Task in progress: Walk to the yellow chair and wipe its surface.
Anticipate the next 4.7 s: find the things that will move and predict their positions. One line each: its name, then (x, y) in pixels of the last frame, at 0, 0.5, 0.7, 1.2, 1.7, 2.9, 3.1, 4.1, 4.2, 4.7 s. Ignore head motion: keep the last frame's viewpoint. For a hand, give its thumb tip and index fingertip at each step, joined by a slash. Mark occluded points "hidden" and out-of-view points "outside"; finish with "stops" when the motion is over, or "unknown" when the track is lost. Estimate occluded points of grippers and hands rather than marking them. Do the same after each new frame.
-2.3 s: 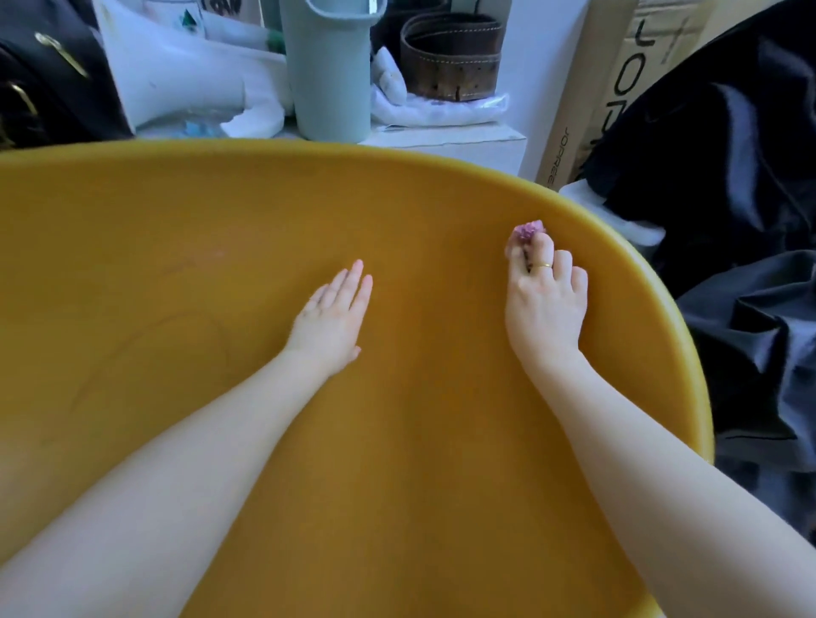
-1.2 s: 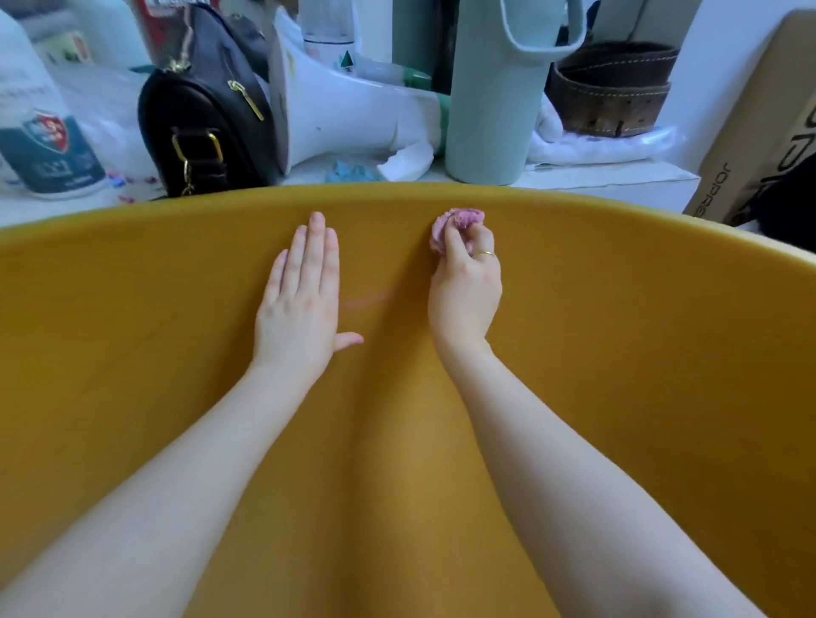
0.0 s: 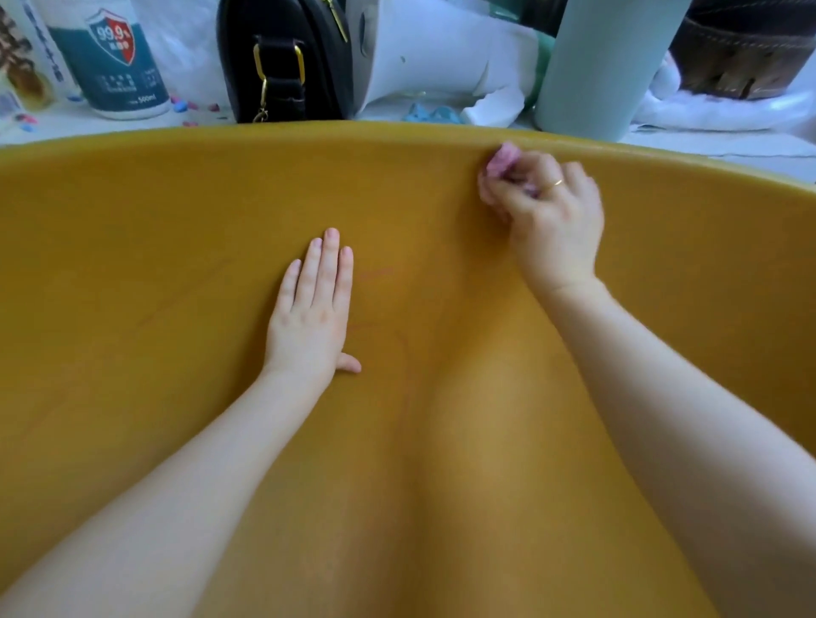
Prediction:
small pink rag: (504, 172) (397, 383) (469, 279) (352, 494) (435, 315) (421, 243) (336, 293) (346, 423) (443, 370) (467, 425)
left hand: (366, 359)/(337, 238) (365, 366)/(326, 257) (351, 413)/(296, 304) (345, 431)/(292, 330) (335, 463)/(256, 357) (338, 459)/(258, 354) (333, 488)/(252, 379) (335, 463)/(255, 357) (340, 462)/(271, 360) (381, 519)/(342, 430)
right hand: (499, 171)/(491, 175) (401, 388)/(389, 385) (476, 288)/(460, 285) (367, 503)/(345, 507) (435, 340)/(417, 320) (431, 276)/(417, 228) (353, 321)/(326, 292) (368, 438)/(349, 424) (451, 394)/(430, 374) (493, 453)/(459, 441)

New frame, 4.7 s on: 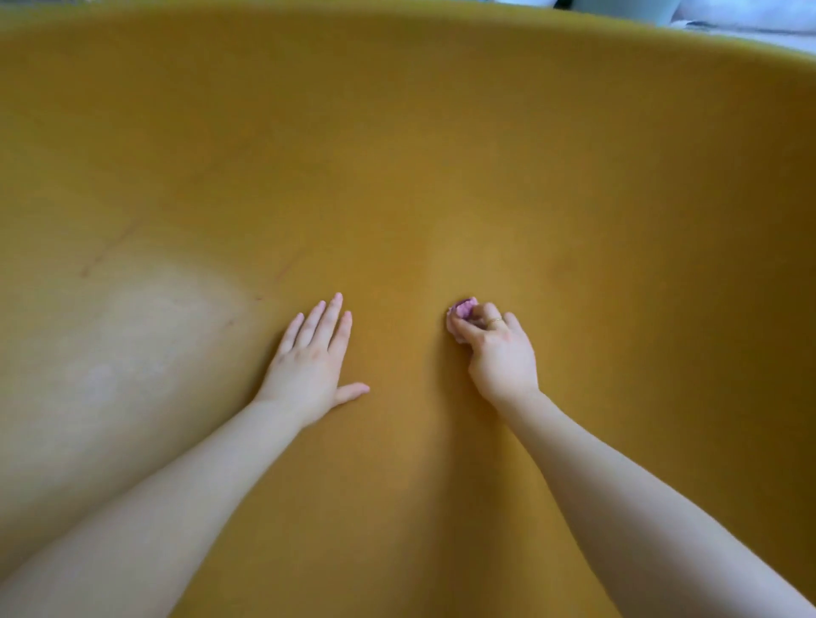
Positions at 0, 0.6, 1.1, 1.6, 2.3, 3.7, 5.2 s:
small pink rag: (463, 316) (310, 390) (231, 324) (124, 279) (151, 243) (219, 341) (233, 190)
left hand: (374, 375)/(348, 298) (154, 432)/(94, 335) (9, 388)/outside (28, 373)/outside (35, 368)/outside (175, 342)/(90, 221) (81, 294)/outside
right hand: (482, 342)/(453, 329) (314, 380)/(294, 355) (225, 339)/(221, 318) (131, 288)/(104, 270) (157, 269)/(136, 236) (237, 348)/(218, 341) (247, 218)/(223, 184)

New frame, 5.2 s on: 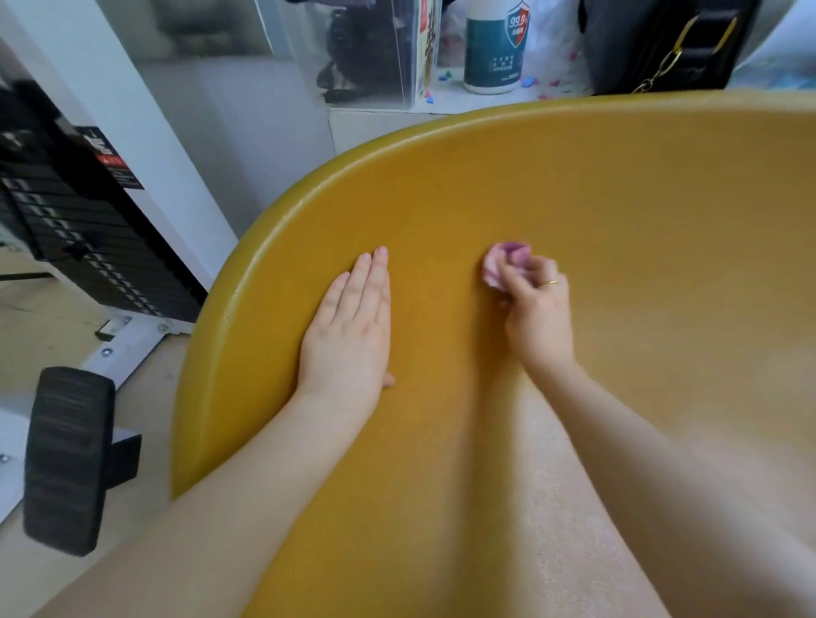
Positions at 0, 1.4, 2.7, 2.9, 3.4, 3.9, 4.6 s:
small pink rag: (506, 265) (573, 159) (484, 192) (615, 119) (377, 275) (412, 273) (453, 253)
left hand: (398, 362)/(380, 246) (412, 331)/(401, 183) (419, 335)/(407, 187) (429, 321)/(417, 190) (329, 296)/(329, 193) (354, 289)/(353, 200) (401, 269)/(414, 175)
right hand: (514, 292)/(497, 259) (598, 184)/(571, 156) (506, 207)/(484, 177) (625, 161)/(613, 116) (393, 311)/(365, 259) (432, 298)/(403, 261) (476, 274)/(451, 251)

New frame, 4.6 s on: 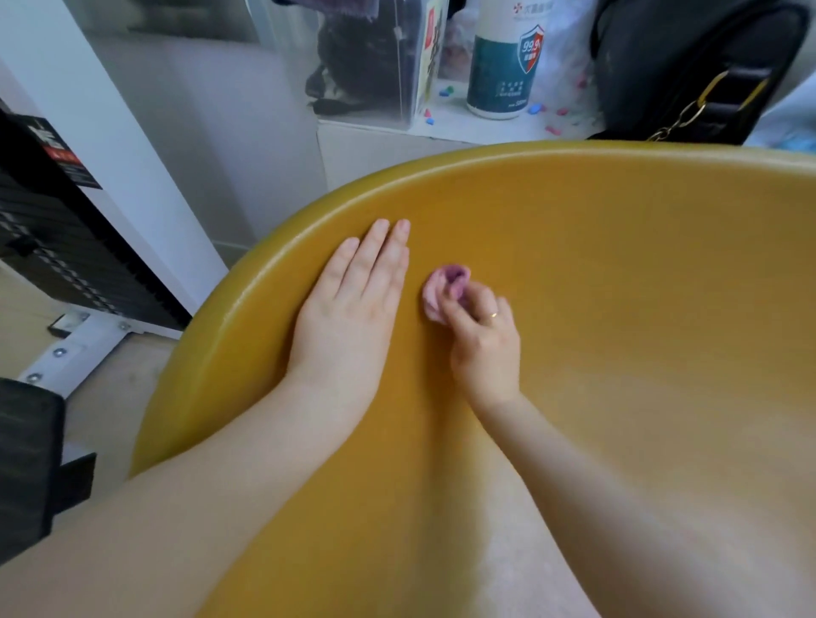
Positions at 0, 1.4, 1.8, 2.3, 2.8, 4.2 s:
small pink rag: (446, 292) (584, 489) (569, 475) (579, 489) (478, 371) (472, 389)
left hand: (390, 315)/(411, 219) (547, 466)/(566, 462) (556, 452)/(548, 432) (533, 450)/(536, 451) (448, 363)/(453, 363) (417, 372)/(420, 269)
right hand: (469, 316)/(444, 289) (598, 471)/(596, 464) (583, 499)/(574, 463) (629, 495)/(550, 441) (476, 378)/(509, 355) (481, 399)/(474, 407)

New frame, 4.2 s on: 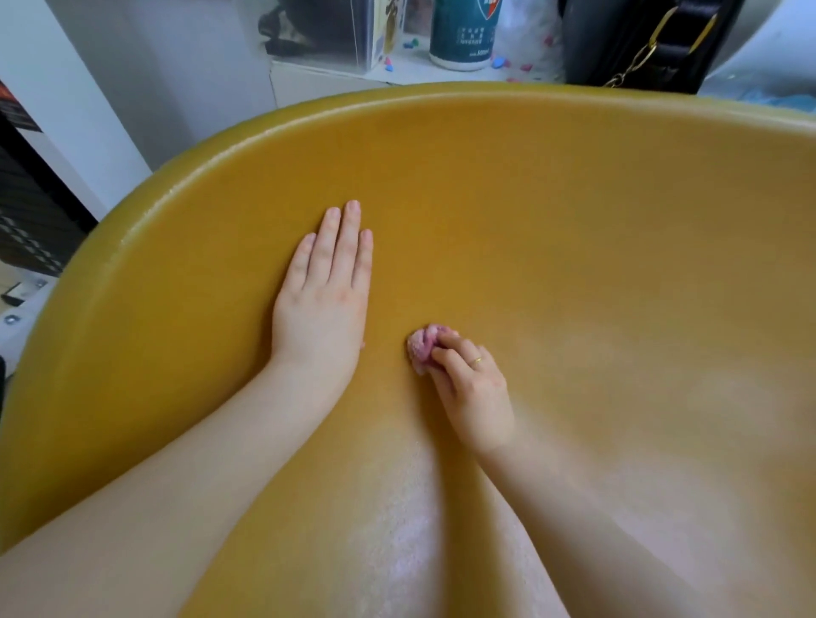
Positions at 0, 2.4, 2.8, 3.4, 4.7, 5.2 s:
small pink rag: (426, 348) (594, 260) (546, 425) (643, 469) outside (685, 499)
left hand: (367, 326)/(366, 213) (484, 335)/(520, 229) (515, 389)/(554, 282) (519, 377)/(556, 287) (613, 508)/(640, 400) (615, 510)/(641, 402)
right hand: (434, 357)/(428, 366) (606, 266)/(594, 278) (553, 435)/(549, 440) (660, 476)/(649, 485) outside (703, 515)/(684, 520)

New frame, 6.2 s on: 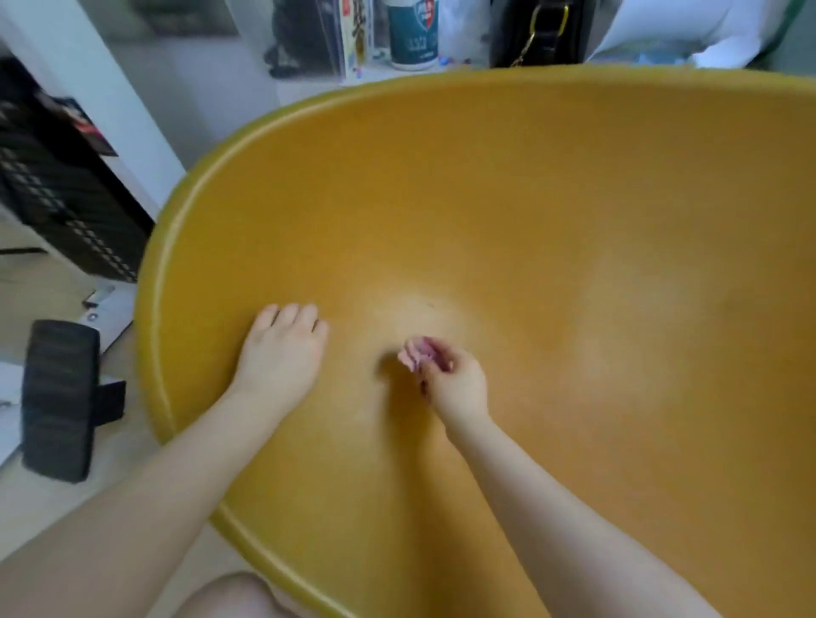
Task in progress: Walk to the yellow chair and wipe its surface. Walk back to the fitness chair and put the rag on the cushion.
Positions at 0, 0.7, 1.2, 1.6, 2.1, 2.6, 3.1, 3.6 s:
small pink rag: (421, 359) (253, 358) (349, 260) hidden hidden hidden hidden hidden
left hand: (304, 355)/(299, 359) (195, 296)/(221, 280) (265, 200)/(272, 171) unknown
right hand: (422, 360)/(418, 341) (267, 368)/(240, 339) (400, 241)/(329, 118) unknown

